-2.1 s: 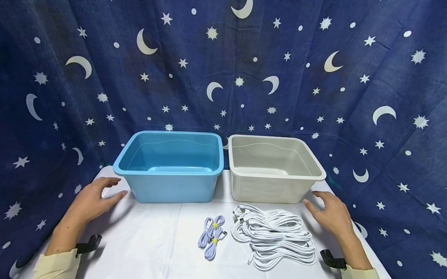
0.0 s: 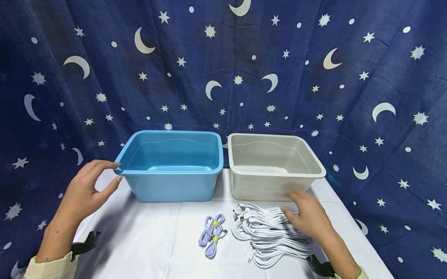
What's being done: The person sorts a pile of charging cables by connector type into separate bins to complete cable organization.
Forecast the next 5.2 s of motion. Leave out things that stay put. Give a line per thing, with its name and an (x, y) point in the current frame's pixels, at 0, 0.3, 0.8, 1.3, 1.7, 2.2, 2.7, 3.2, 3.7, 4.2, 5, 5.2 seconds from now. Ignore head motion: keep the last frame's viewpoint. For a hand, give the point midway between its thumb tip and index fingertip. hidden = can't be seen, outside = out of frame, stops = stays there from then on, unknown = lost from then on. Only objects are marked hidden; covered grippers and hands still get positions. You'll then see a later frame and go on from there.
left hand: (119, 174) (125, 175) (138, 173) (155, 174) (162, 173) (165, 173) stops
right hand: (286, 203) (279, 205) (271, 207) (255, 211) (242, 214) (228, 218) (220, 224) (215, 238) (215, 249) (215, 244) stops

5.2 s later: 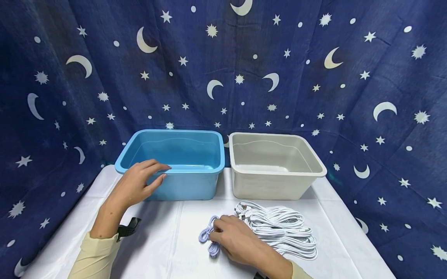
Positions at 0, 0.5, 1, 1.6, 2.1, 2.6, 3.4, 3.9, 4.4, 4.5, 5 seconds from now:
coiled lavender cable with yellow tie: (218, 241) (218, 239) (219, 236) (219, 227) (222, 219) (220, 208) (208, 170) (201, 161) hidden hidden hidden
right hand: (215, 242) (217, 241) (216, 236) (217, 227) (219, 217) (217, 205) (209, 168) (202, 159) (202, 160) (202, 161) (208, 166)

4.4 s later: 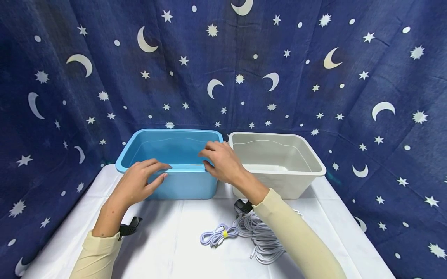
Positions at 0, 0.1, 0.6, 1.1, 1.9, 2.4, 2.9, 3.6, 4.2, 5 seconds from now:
right hand: (202, 160) (203, 161) (209, 166) (211, 177) (215, 198) (217, 209) (219, 223) (223, 241) (227, 239) (227, 240)

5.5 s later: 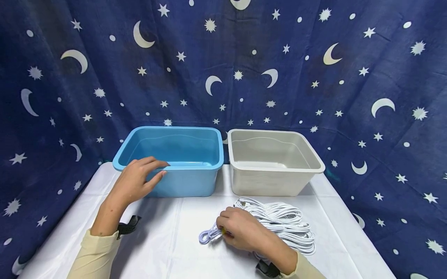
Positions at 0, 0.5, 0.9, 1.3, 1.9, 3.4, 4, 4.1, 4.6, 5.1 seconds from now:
coiled lavender cable with yellow tie: (224, 231) (223, 225) (221, 213) (222, 196) (220, 180) (200, 161) hidden hidden hidden hidden
right hand: (224, 234) (223, 229) (223, 216) (223, 199) (220, 181) (201, 157) (201, 160) (202, 160) (204, 170) (209, 182)

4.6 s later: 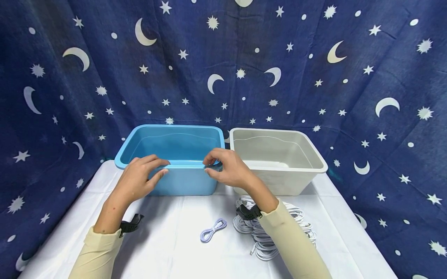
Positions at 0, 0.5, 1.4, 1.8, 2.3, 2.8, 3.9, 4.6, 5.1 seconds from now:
right hand: (206, 169) (211, 181) (211, 201) (211, 209) (213, 222) (215, 228) stops

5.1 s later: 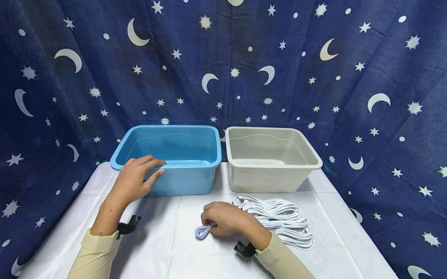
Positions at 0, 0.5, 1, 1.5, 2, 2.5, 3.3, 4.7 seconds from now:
lavender figure-eight coiled cable: (210, 227) (209, 226) (208, 223) (206, 215) (206, 205) (205, 192) (197, 162) hidden
right hand: (211, 229) (211, 228) (208, 227) (207, 219) (207, 209) (208, 195) (198, 163) (194, 156)

